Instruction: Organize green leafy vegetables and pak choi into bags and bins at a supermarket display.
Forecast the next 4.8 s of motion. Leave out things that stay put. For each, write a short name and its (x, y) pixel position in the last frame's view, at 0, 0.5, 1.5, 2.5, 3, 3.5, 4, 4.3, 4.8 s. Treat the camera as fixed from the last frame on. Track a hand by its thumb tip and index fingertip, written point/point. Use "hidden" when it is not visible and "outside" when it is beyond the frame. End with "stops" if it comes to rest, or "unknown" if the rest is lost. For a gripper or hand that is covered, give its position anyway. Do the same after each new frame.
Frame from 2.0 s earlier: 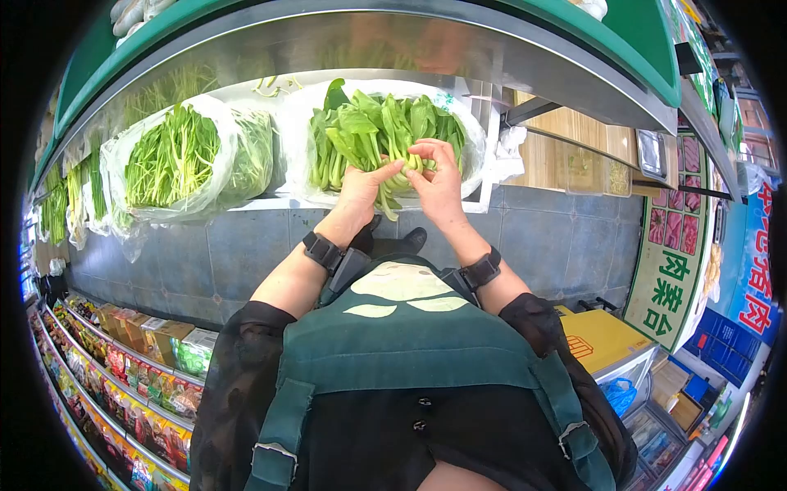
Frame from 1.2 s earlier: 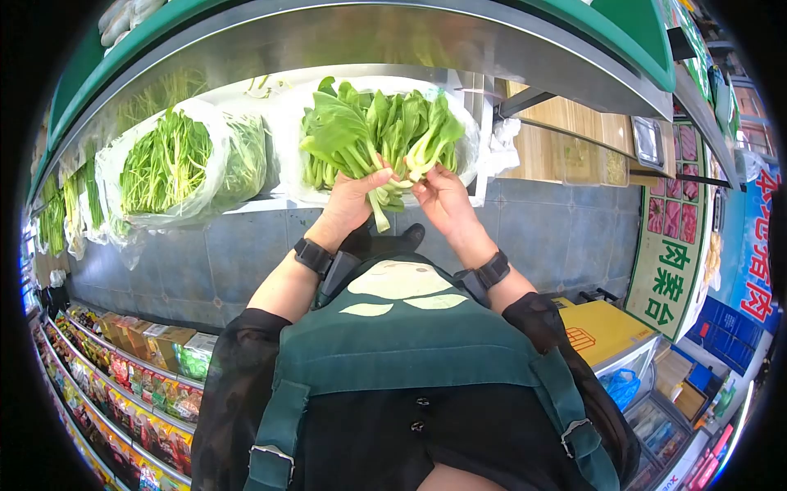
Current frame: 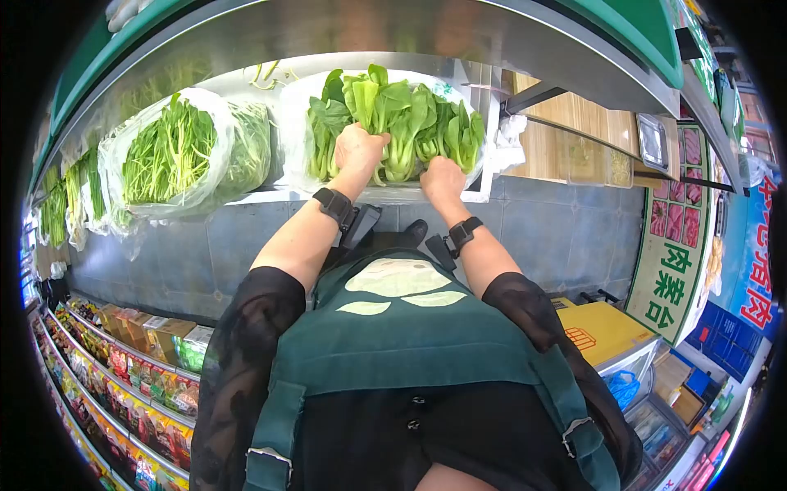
bunch of loose pak choi leaves: (366, 110) (344, 130) (304, 129) (304, 151) (296, 162) (329, 154) (300, 154) (283, 158) (294, 156)
slender pak choi head: (403, 140) (403, 140) (403, 140) (403, 140) (403, 140) (378, 139) (355, 139) (336, 127) (344, 120)
left hand: (386, 141)/(368, 138) (364, 143)/(366, 134) (319, 157)/(332, 145) (325, 169)/(327, 151) (322, 180)/(321, 160) (352, 184)/(358, 160) (321, 175)/(325, 151) (302, 175)/(304, 154) (316, 175)/(316, 152)
right hand: (428, 174)/(433, 173) (442, 165)/(442, 170) (432, 153)/(434, 139) (392, 177)/(388, 169) (416, 175)/(415, 169) (387, 169)/(384, 157) (369, 164)/(376, 149) (349, 167)/(353, 136) (357, 162)/(363, 139)

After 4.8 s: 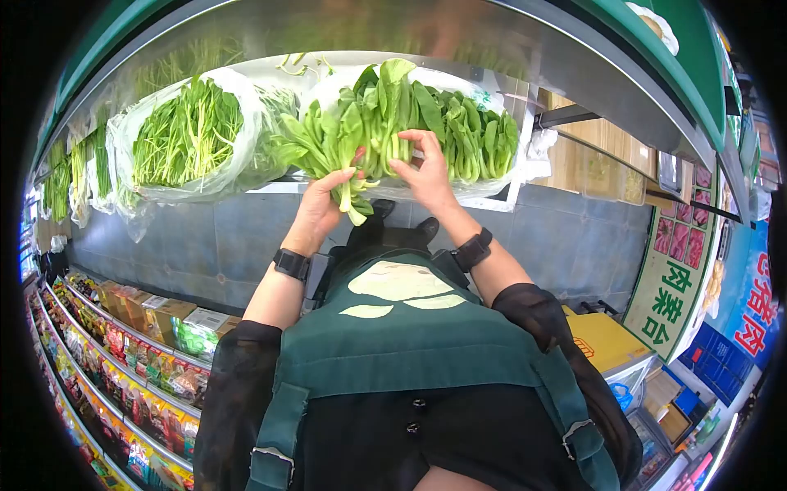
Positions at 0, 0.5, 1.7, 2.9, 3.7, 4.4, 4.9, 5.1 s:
bunch of loose pak choi leaves: (327, 150) (356, 142) (364, 133) (314, 151) (280, 150) (319, 145) (303, 145) (299, 148)
slender pak choi head: (390, 120) (432, 122) (432, 125) (355, 123) (379, 110) (385, 116) stops
left hand: (351, 173)/(350, 148) (382, 166)/(383, 144) (389, 153)/(390, 144) (344, 181)/(340, 161) (305, 170)/(305, 160) (347, 168)/(345, 159) (326, 170)/(333, 163) (325, 179)/(329, 170)
right hand: (393, 163)/(401, 140) (437, 156)/(446, 135) (443, 144)/(424, 145) (339, 175)/(346, 174) (379, 151)/(372, 134) (371, 167)/(381, 161) (350, 148)/(376, 142) (366, 149)/(388, 142)

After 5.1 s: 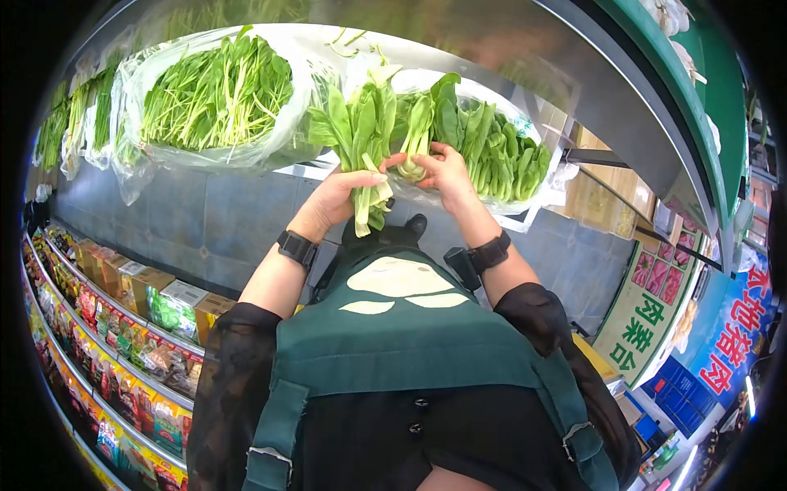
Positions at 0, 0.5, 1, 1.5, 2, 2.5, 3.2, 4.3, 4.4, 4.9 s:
bunch of loose pak choi leaves: (357, 139) (355, 139) (424, 141) (418, 140) (443, 139) (433, 145) (413, 143) (418, 141) (416, 141) (398, 138)
large pak choi head: (417, 135) (445, 146) (487, 145) (510, 152) (503, 152) (494, 156) (492, 147) (486, 153) (483, 152) (504, 148)
left hand: (381, 177)/(384, 168) (382, 175)/(386, 165) (459, 180)/(454, 152) (450, 173)/(449, 156) (474, 184)/(471, 155) (461, 180)/(463, 171) (449, 176)/(445, 161) (441, 182)/(443, 161) (436, 181)/(440, 165) (435, 173)/(435, 160)
right hand: (413, 152)/(429, 148) (470, 163)/(445, 152) (483, 169)/(471, 153) (516, 168)/(491, 150) (491, 175)/(480, 156) (500, 163)/(475, 164) (482, 184)/(485, 152) (473, 179)/(472, 164) (473, 176)/(471, 163) (478, 163)/(491, 158)

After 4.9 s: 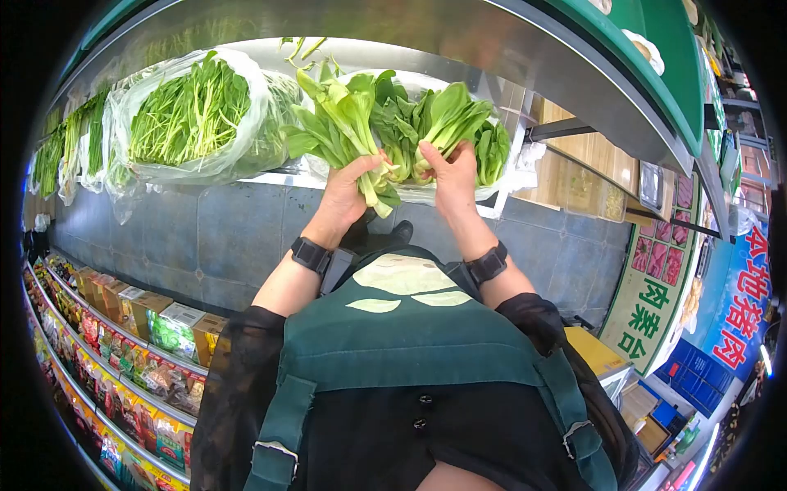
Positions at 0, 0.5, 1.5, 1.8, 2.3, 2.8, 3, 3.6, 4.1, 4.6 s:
bunch of loose pak choi leaves: (341, 130) (351, 122) (337, 122) (328, 121) (315, 121) (321, 128) (321, 128) (320, 128) (319, 129) (325, 134)
large pak choi head: (449, 128) (397, 122) (395, 125) (383, 125) (396, 115) (367, 122) (365, 121) (361, 120) (358, 120) (363, 129)
left hand: (378, 158)/(380, 147) (389, 156)/(379, 130) (380, 155)/(363, 128) (372, 152)/(355, 126) (344, 142)/(348, 132) (363, 149)/(368, 131) (360, 150)/(370, 134) unknown
right hand: (422, 144)/(438, 140) (397, 166)/(406, 140) (398, 151)/(405, 138) (393, 151)/(397, 141) (410, 140)/(409, 131) (399, 146)/(390, 131) (397, 144)/(391, 135) (405, 156)/(400, 154) (402, 153)/(400, 153) (404, 160)/(409, 163)

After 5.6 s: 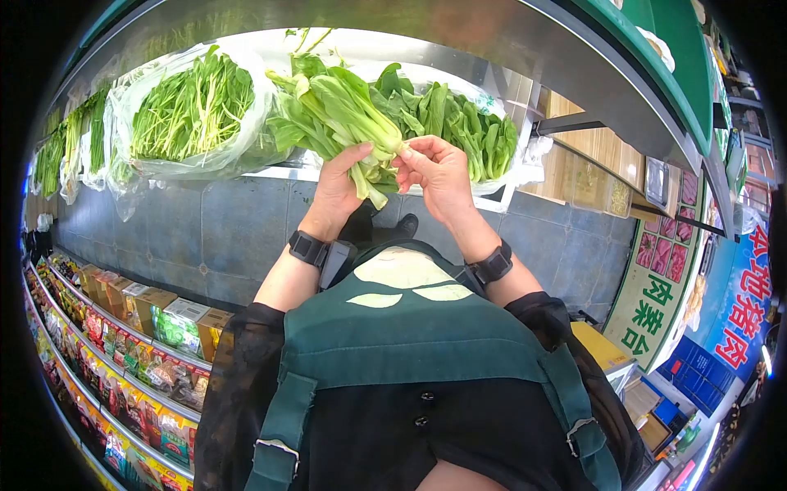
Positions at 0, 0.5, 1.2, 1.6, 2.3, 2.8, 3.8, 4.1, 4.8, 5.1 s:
bunch of loose pak choi leaves: (321, 123) (324, 121) (335, 123) (334, 122) (342, 124) (351, 131) (348, 120) (345, 117) (345, 119) (339, 115)
large pak choi head: (362, 114) (366, 112) (374, 114) (373, 113) (381, 113) (385, 120) (385, 108) (384, 105) (387, 106) (382, 102)
left hand: (364, 144)/(374, 131) (372, 143)/(377, 127) (381, 144)/(375, 124) (375, 140)/(379, 125) (381, 142)/(383, 128) (386, 150)/(390, 144) (386, 136)/(396, 127) (385, 133)/(395, 125) stops
right hand: (406, 149)/(403, 149) (408, 148)/(405, 145) (411, 154)/(412, 146) (409, 156)/(412, 143) (409, 160)/(421, 155) (411, 173)/(421, 168) (410, 160)/(412, 158) (414, 155)/(417, 149) (411, 157)/(419, 156) (411, 151)/(415, 160)

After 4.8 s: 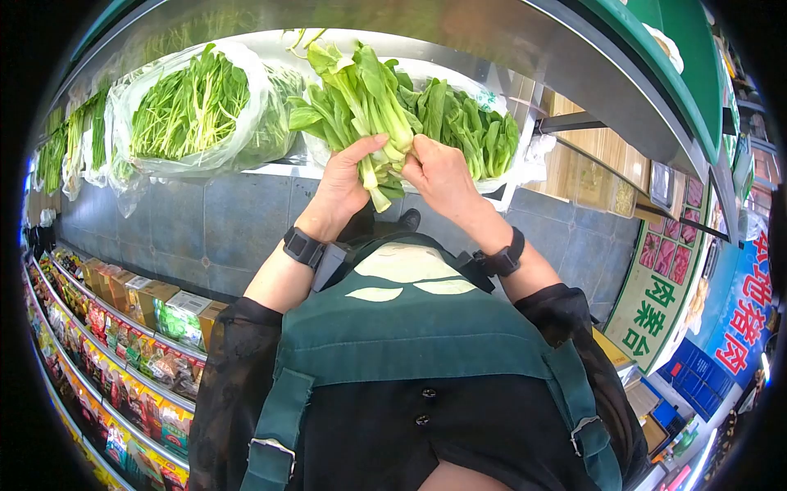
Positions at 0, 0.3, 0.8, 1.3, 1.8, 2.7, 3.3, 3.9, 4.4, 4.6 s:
bunch of loose pak choi leaves: (339, 118) (333, 114) (343, 121) (301, 123) (295, 136) (356, 118) (364, 134) (404, 128) (443, 125) (474, 137)
large pak choi head: (382, 104) (377, 100) (384, 111) (336, 110) (332, 124) (384, 106) (393, 124) (429, 113) (468, 113) (497, 127)
left hand: (379, 134)/(385, 123) (375, 133)/(386, 123) (375, 143)/(380, 134) (332, 142)/(338, 135) (325, 162)/(334, 148) (375, 154)/(368, 143) (396, 166)/(403, 155) (428, 158)/(438, 154) (458, 166)/(467, 156) (489, 185)/(495, 169)
right hand: (406, 157)/(415, 156) (406, 151)/(410, 159) (411, 168)/(420, 164) (431, 184)/(423, 193) (408, 134)/(420, 127) (453, 139)/(459, 153) (435, 147)/(440, 159) (417, 177)/(426, 162) (498, 152)/(490, 132) (524, 175)/(517, 151)

